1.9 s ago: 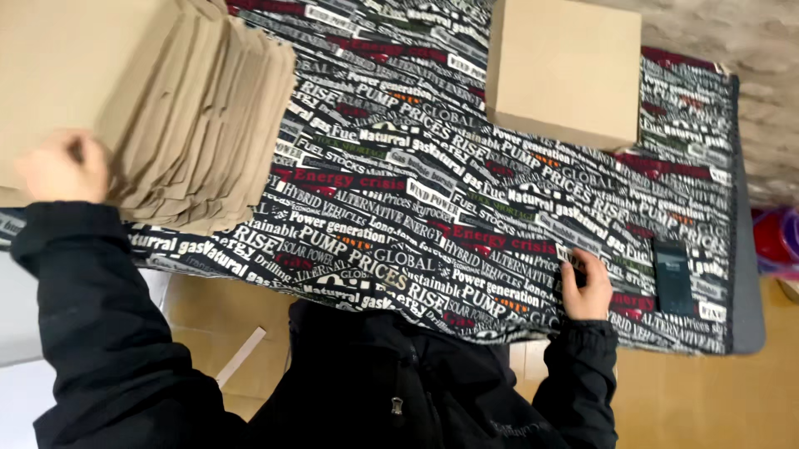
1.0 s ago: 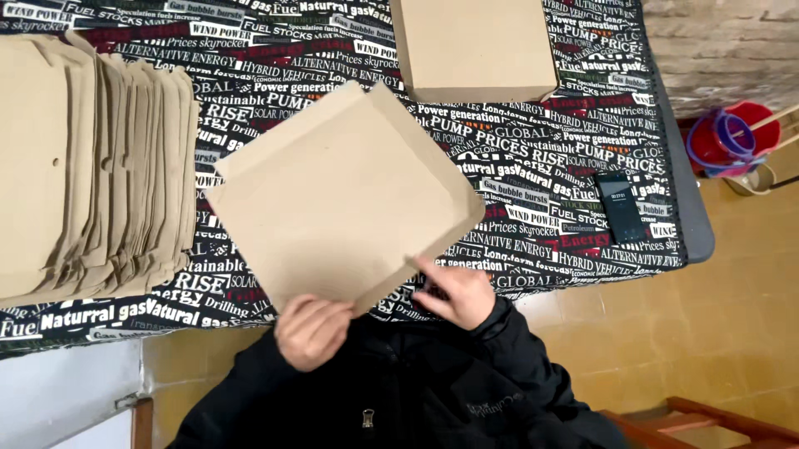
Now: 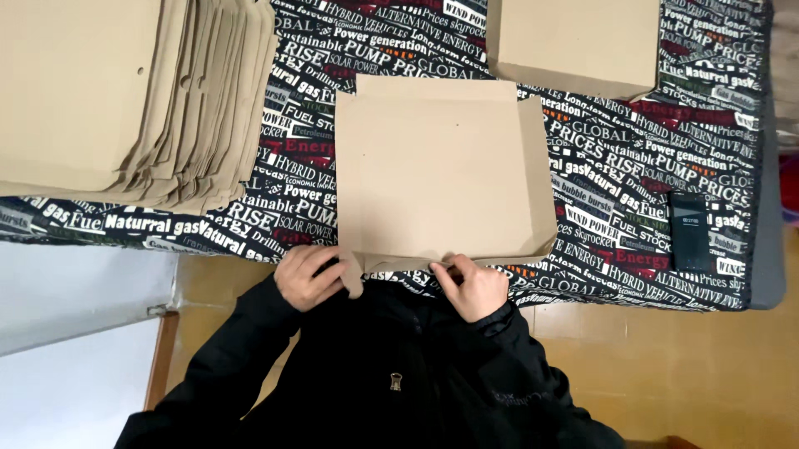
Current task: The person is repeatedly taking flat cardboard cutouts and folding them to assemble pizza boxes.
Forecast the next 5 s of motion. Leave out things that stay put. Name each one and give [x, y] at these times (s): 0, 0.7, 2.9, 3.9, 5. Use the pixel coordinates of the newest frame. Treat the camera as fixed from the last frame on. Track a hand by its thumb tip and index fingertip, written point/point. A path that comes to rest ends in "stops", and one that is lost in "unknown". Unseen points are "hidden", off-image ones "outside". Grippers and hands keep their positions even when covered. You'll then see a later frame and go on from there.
brown cardboard pizza box base: [443, 175] [447, 170] [446, 166] [460, 165] [527, 168]
left hand: [348, 279]/[351, 260] [374, 273]/[368, 272] [265, 293]/[229, 318] [370, 240]/[366, 207] [439, 250]/[444, 199]
right hand: [436, 267]/[449, 268] [433, 271]/[442, 267] [556, 155]/[570, 132] [562, 110]/[550, 101] [562, 206]/[566, 172]

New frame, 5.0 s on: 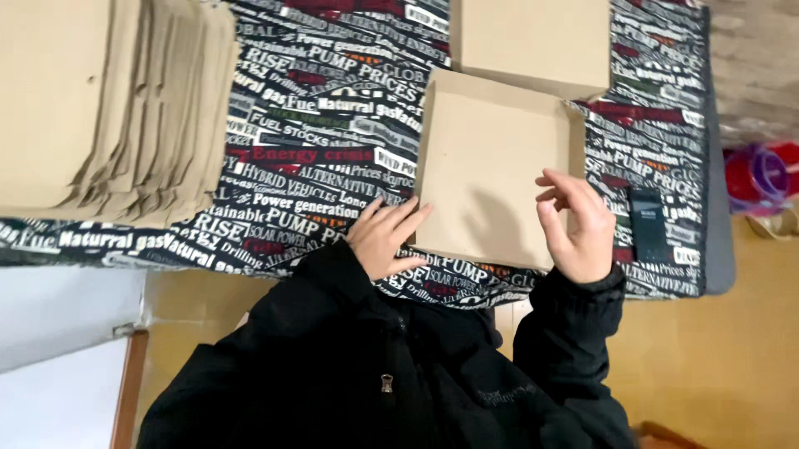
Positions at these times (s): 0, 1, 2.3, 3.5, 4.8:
brown cardboard pizza box lid: hidden outside [339, 142] [403, 191] [438, 125]
left hand: [419, 252]/[421, 202] [56, 113]/[65, 125] [288, 261]/[283, 261] [267, 278]/[274, 276] [308, 199]/[313, 195]
right hand: [535, 204]/[536, 171] [443, 239]/[424, 228] [373, 240]/[381, 231] [590, 145]/[567, 124] [585, 133]/[559, 111]

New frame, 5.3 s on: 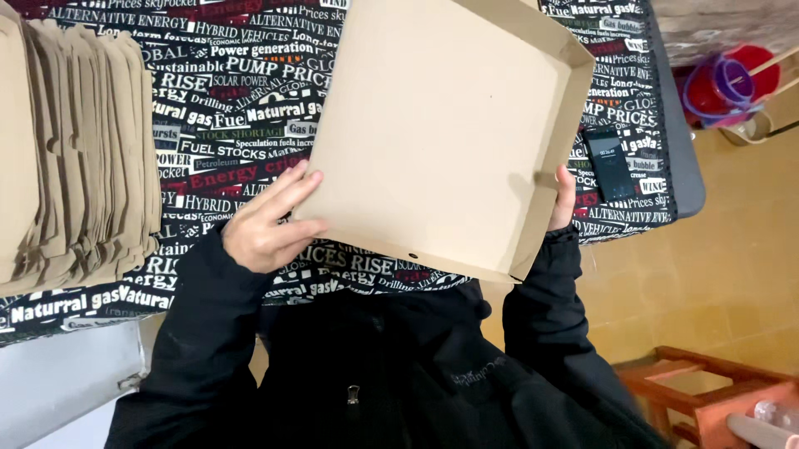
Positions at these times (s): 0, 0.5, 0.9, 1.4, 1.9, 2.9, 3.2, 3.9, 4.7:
brown cardboard pizza box base: [433, 147] [416, 150] [445, 148] [364, 190] [254, 160] [293, 137] [323, 148] [357, 146] hidden
brown cardboard pizza box lid: [443, 131] [591, 111] [635, 106] [630, 105] [605, 97] [549, 114] [562, 114] [575, 111] [374, 138]
left hand: [321, 226]/[329, 223] [374, 163]/[383, 155] [382, 170]/[371, 174] [315, 244]/[303, 252] [294, 240]/[297, 257] [232, 206]/[230, 191] [321, 237]/[313, 231] [371, 239]/[364, 234] [316, 246]/[310, 242]
right hand: [569, 153]/[525, 136] [652, 167]/[620, 148] [681, 185]/[668, 153] [689, 188]/[679, 149] [659, 188]/[663, 159] [525, 199]/[570, 189] [528, 200]/[573, 188] [542, 201]/[590, 196] [394, 236]/[395, 193]

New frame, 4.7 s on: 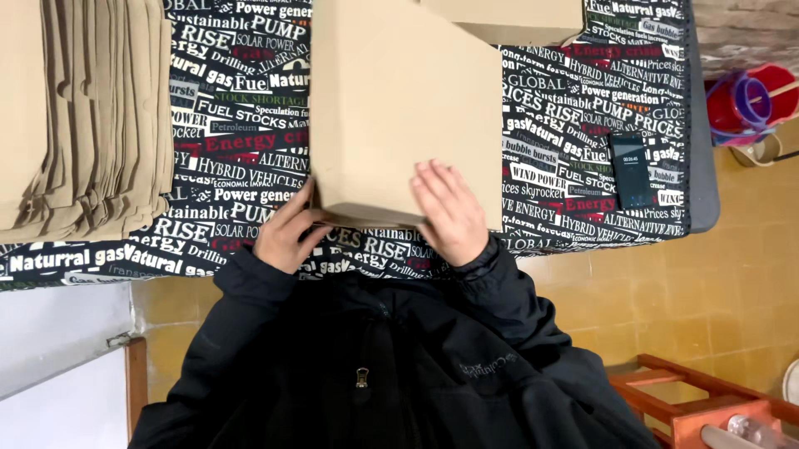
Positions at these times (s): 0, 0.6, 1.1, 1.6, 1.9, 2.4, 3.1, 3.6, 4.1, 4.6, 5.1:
brown cardboard pizza box lid: [402, 118] [403, 129] [407, 128] [400, 135] [378, 139] [365, 147] [315, 206] [331, 147] outside outside outside
left hand: [328, 224]/[323, 219] [319, 216]/[277, 171] [338, 233]/[302, 167] [322, 167]/[310, 162] [292, 182]/[299, 161] [233, 182]/[246, 142] [151, 102]/[194, 115] [240, 251]/[188, 180] [209, 83]/[190, 68] outside outside
right hand: [414, 222]/[421, 178] [393, 235]/[377, 199] [418, 225]/[427, 186] [483, 213]/[489, 211] [478, 211]/[486, 209] [474, 208]/[482, 181] [447, 239]/[445, 200] [448, 202]/[456, 168] [404, 61]/[413, 53] [412, 103]/[414, 83] [413, 104]/[412, 89]

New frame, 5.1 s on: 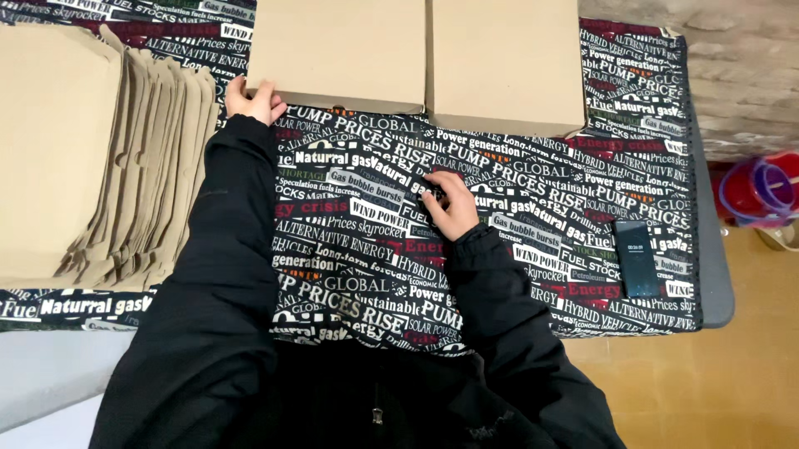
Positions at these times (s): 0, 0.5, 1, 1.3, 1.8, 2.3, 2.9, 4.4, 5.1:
brown cardboard pizza box lid: [340, 40] [352, 37] [396, 45] [408, 42] [405, 60] [406, 61] [412, 171] stops
closed brown pizza box: [506, 60] [513, 61] [555, 68] [564, 69] [562, 74] [564, 75] [558, 167] stops
brown cardboard pizza box cutout: hidden hidden hidden hidden hidden hidden outside [269, 257] [418, 264]
left hand: [267, 81]/[243, 78] [272, 86]/[256, 71] [322, 96]/[299, 76] [334, 98]/[314, 76] [334, 103]/[315, 79] [344, 111]/[303, 85] [100, 216]/[61, 203] [272, 364]/[284, 351] [311, 368]/[321, 353]
right hand: [425, 192]/[425, 178] [443, 123]/[459, 98] [492, 132]/[514, 107] [500, 132]/[525, 109] [503, 134]/[526, 109] [506, 143]/[531, 110] [471, 272]/[479, 239] [452, 304]/[482, 262] [453, 359]/[467, 363]

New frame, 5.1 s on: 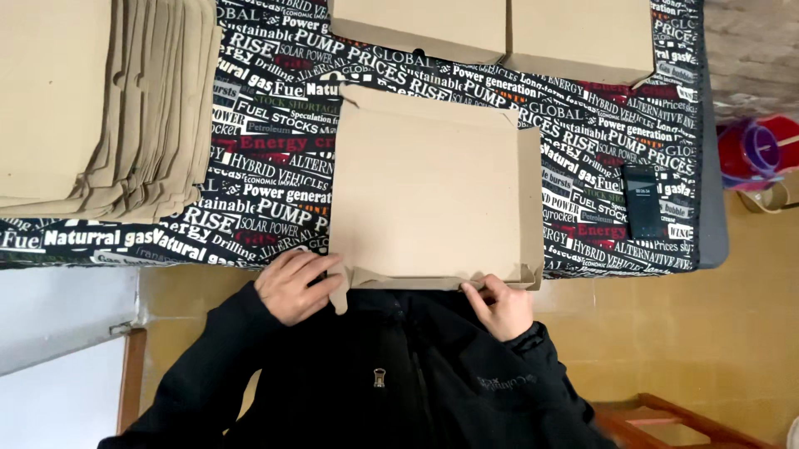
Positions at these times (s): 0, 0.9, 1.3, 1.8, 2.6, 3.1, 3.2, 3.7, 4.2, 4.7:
brown cardboard pizza box cutout: [434, 193] [434, 176] [437, 172] [426, 177] [471, 179] [469, 167] [472, 164] [458, 160] [419, 170] [415, 162]
left hand: [332, 291]/[340, 277] [357, 261]/[362, 240] [346, 243]/[347, 237] [319, 231]/[324, 231] [414, 304]/[415, 274] [382, 270]/[386, 270] [391, 265]/[389, 263] [387, 249]/[388, 242] [325, 238]/[321, 234] [323, 233]/[317, 228]
right hand: [466, 290]/[478, 294] [448, 280]/[450, 273] [462, 290]/[467, 266] [500, 262]/[492, 251] [454, 279]/[464, 279] [442, 258]/[450, 252] [441, 257]/[447, 253] [429, 254]/[426, 245] [537, 133]/[544, 127] [517, 115]/[509, 112]

